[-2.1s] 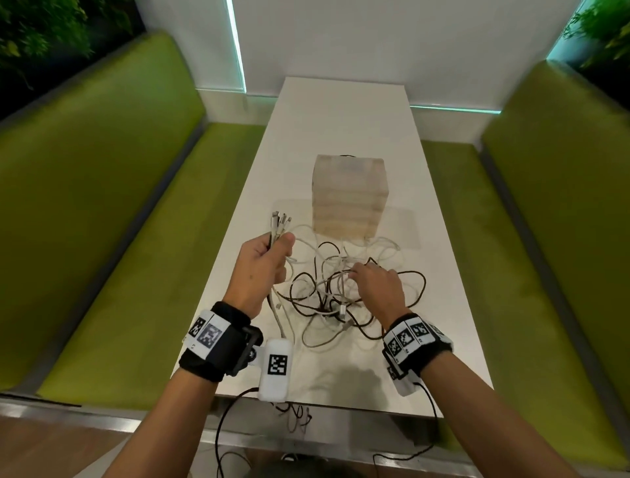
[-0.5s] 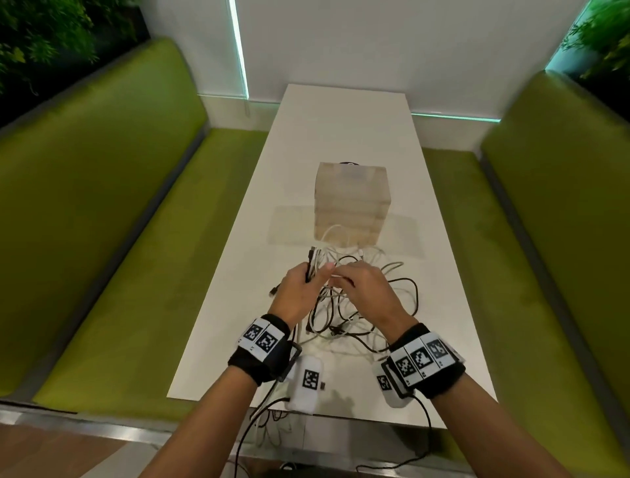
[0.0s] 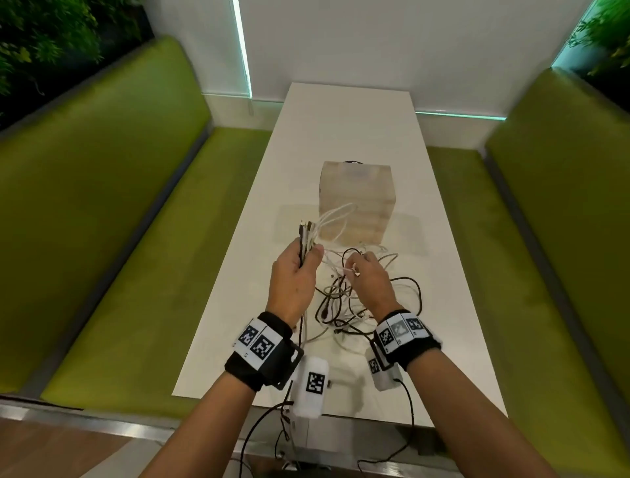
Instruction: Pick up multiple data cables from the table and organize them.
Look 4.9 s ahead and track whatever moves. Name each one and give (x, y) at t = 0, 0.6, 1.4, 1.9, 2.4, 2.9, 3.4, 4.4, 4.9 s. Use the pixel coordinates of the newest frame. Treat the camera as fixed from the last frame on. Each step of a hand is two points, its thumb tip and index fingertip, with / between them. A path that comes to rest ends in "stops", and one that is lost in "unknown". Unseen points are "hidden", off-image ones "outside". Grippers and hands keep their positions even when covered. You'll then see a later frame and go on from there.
bundle of gathered data cables: (305, 251) (272, 229) (301, 281) (247, 271) (246, 274) (251, 280) (303, 302) (289, 268) (262, 278)
tangle of black and white cables: (356, 296) (343, 295) (357, 313) (366, 328) (366, 328) (366, 328) (366, 328) (366, 328) (364, 299)
left hand: (318, 246)/(316, 262) (284, 221)/(281, 237) (319, 279)/(317, 278) (258, 251)/(265, 267) (257, 253)/(262, 269) (260, 260)/(267, 277) (315, 283)/(331, 289) (293, 250)/(306, 266) (265, 246)/(279, 264)
right hand: (347, 270)/(347, 269) (350, 257)/(348, 242) (333, 290)/(330, 276) (313, 388)/(310, 382) (350, 438)/(307, 416) (323, 385)/(325, 374) (337, 304)/(327, 297) (336, 314)/(333, 325) (342, 260)/(351, 283)

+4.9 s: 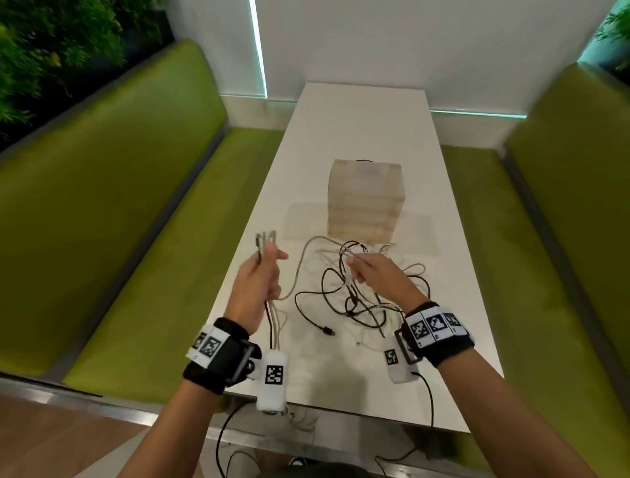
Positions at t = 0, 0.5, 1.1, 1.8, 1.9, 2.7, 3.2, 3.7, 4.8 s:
bundle of gathered data cables: (268, 271) (322, 267) (244, 231) (328, 266) (322, 265) (212, 249) (318, 268) (284, 246) (310, 285)
tangle of black and white cables: (359, 289) (381, 277) (358, 287) (375, 287) (377, 283) (361, 293) (368, 298) (358, 298) (362, 301)
left hand: (271, 240)/(285, 258) (344, 252)/(346, 270) (245, 207)/(254, 224) (358, 259)/(341, 275) (341, 250)/(331, 273) (211, 220)/(222, 243) (343, 254)/(329, 275) (297, 231)/(284, 252) (334, 270)/(326, 265)
right hand: (348, 257)/(356, 279) (330, 289)/(334, 303) (358, 274)/(366, 292) (346, 278)/(349, 286) (334, 279)/(343, 285) (396, 275)/(388, 287) (345, 268)/(342, 277) (350, 274)/(359, 284) (322, 313)/(321, 320)

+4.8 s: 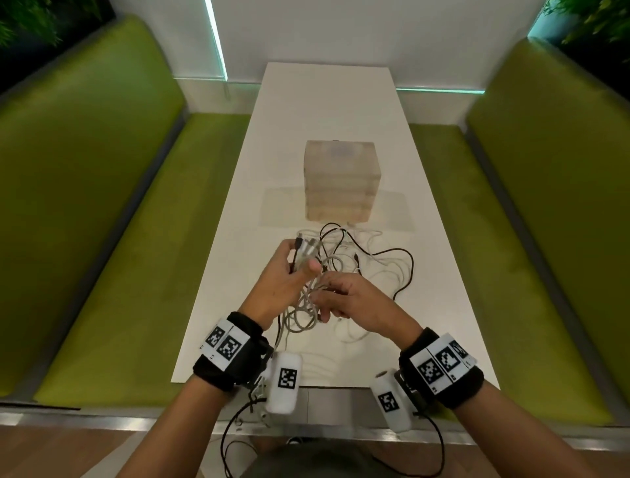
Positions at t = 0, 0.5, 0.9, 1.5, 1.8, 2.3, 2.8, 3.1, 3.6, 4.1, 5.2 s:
bundle of gathered data cables: (298, 268) (241, 271) (242, 273) (252, 281) (256, 279) (301, 270) (282, 259) (264, 246) (232, 250) (289, 245) (295, 238)
tangle of black and white cables: (362, 268) (362, 268) (362, 268) (362, 268) (352, 276) (359, 290) (365, 278) (359, 266) (350, 274) (349, 283) (345, 283)
left hand: (322, 250)/(311, 246) (252, 247)/(260, 254) (253, 249)/(261, 257) (261, 253)/(268, 269) (263, 254)/(276, 274) (310, 248)/(330, 252) (284, 236)/(297, 249) (264, 222)/(278, 237) (233, 215)/(249, 234) (300, 229)/(309, 245) (307, 227)/(312, 241)
right hand: (312, 295)/(312, 302) (320, 372)/(299, 370) (328, 437)/(301, 407) (325, 331)/(321, 317) (324, 312)/(325, 310) (323, 244)/(325, 239) (320, 273)/(314, 255) (303, 286)/(302, 296) (324, 238)/(319, 252) (304, 243)/(300, 252) (316, 247)/(318, 250)

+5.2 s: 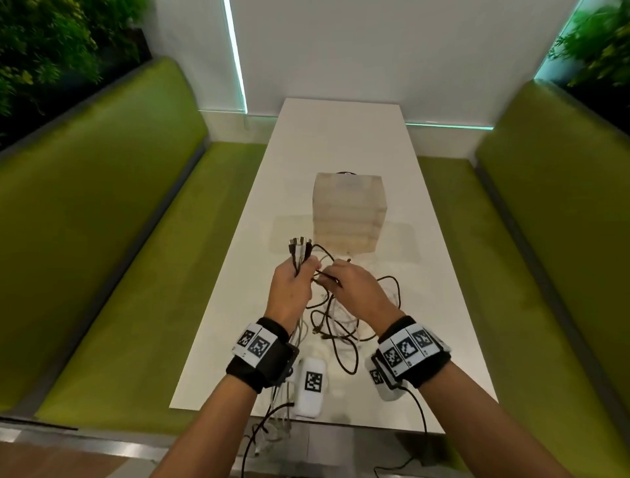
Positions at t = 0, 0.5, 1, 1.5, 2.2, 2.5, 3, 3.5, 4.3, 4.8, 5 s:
bundle of gathered data cables: (299, 268) (231, 254) (311, 279) (243, 261) (285, 302) (253, 297) (241, 289) (250, 281) (265, 300) (280, 309) (283, 309)
tangle of black and white cables: (346, 315) (349, 316) (350, 313) (358, 321) (355, 327) stops
left hand: (312, 258)/(315, 272) (244, 233)/(248, 248) (330, 270)/(327, 289) (255, 245)/(253, 254) (305, 306)/(298, 313) (270, 273)/(276, 278) (254, 262)/(258, 271) (263, 258)/(268, 268) (278, 278)/(284, 290) (293, 286)/(300, 297) (298, 287)/(304, 297)
right hand: (320, 277)/(322, 280) (353, 280)/(348, 283) (331, 275)/(326, 277) (366, 300)/(365, 305) (307, 305)/(297, 292) (312, 350)/(309, 357) (330, 459)/(322, 440) (334, 448)/(317, 437) (351, 370)/(352, 371) (378, 319)/(384, 305) (356, 336)/(352, 339)

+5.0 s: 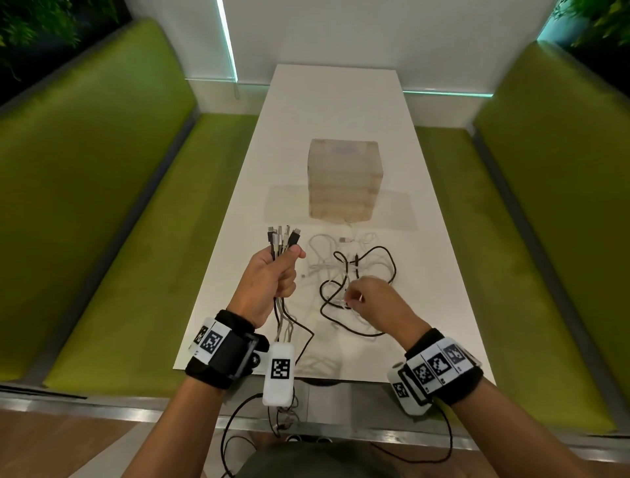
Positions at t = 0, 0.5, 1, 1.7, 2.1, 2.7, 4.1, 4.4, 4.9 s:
bundle of gathered data cables: (280, 270) (275, 271) (283, 269) (298, 254) (279, 242) (259, 238) (254, 229) (204, 223) (268, 241)
tangle of black and white cables: (351, 281) (344, 285) (340, 286) (346, 290) (346, 273) (346, 273) (346, 273) (332, 283) (330, 286)
left hand: (295, 248)/(300, 258) (290, 250)/(296, 261) (300, 251)/(304, 261) (320, 237)/(307, 251) (293, 216)/(290, 229) (269, 211)/(274, 221) (250, 196)/(266, 213) (194, 192)/(214, 209) (300, 227)/(293, 228)
right hand: (352, 298)/(348, 301) (337, 300)/(344, 296) (365, 241)/(362, 249) (350, 251)/(344, 238) (323, 297)/(319, 298) (331, 315)/(330, 316) (290, 277)/(285, 276) (314, 239)/(316, 245) (308, 230)/(303, 240)

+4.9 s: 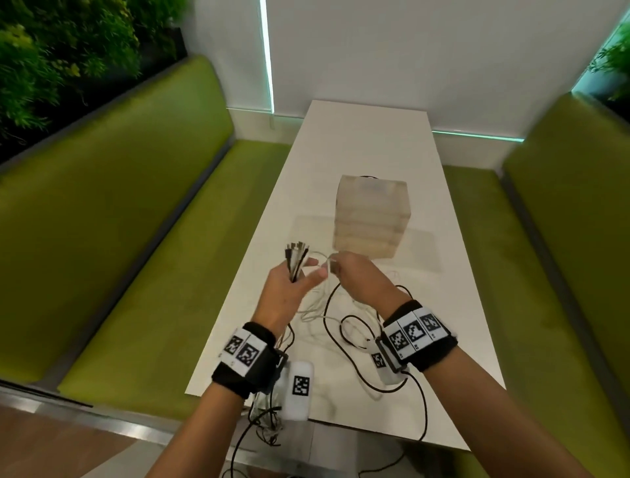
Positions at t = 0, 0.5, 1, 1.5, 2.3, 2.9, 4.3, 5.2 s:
bundle of gathered data cables: (294, 276) (287, 263) (219, 243) (310, 260) (242, 217) (322, 266) (289, 279) (287, 283)
tangle of black and white cables: (352, 327) (355, 328) (354, 320) (353, 323) (363, 316) (355, 325) (365, 312) (365, 320)
left hand: (328, 266)/(321, 265) (302, 238)/(316, 259) (228, 207)/(254, 230) (325, 251)/(323, 257) (263, 196)/(265, 205) (339, 266)/(334, 271) (312, 269)/(323, 267) (308, 266)/(314, 276)
right hand: (333, 266)/(327, 275) (336, 275)/(341, 283) (351, 271)/(348, 275) (337, 258)/(330, 264) (338, 285)/(342, 277) (342, 256)/(338, 253) (346, 332)/(351, 348) (346, 413)/(344, 403)

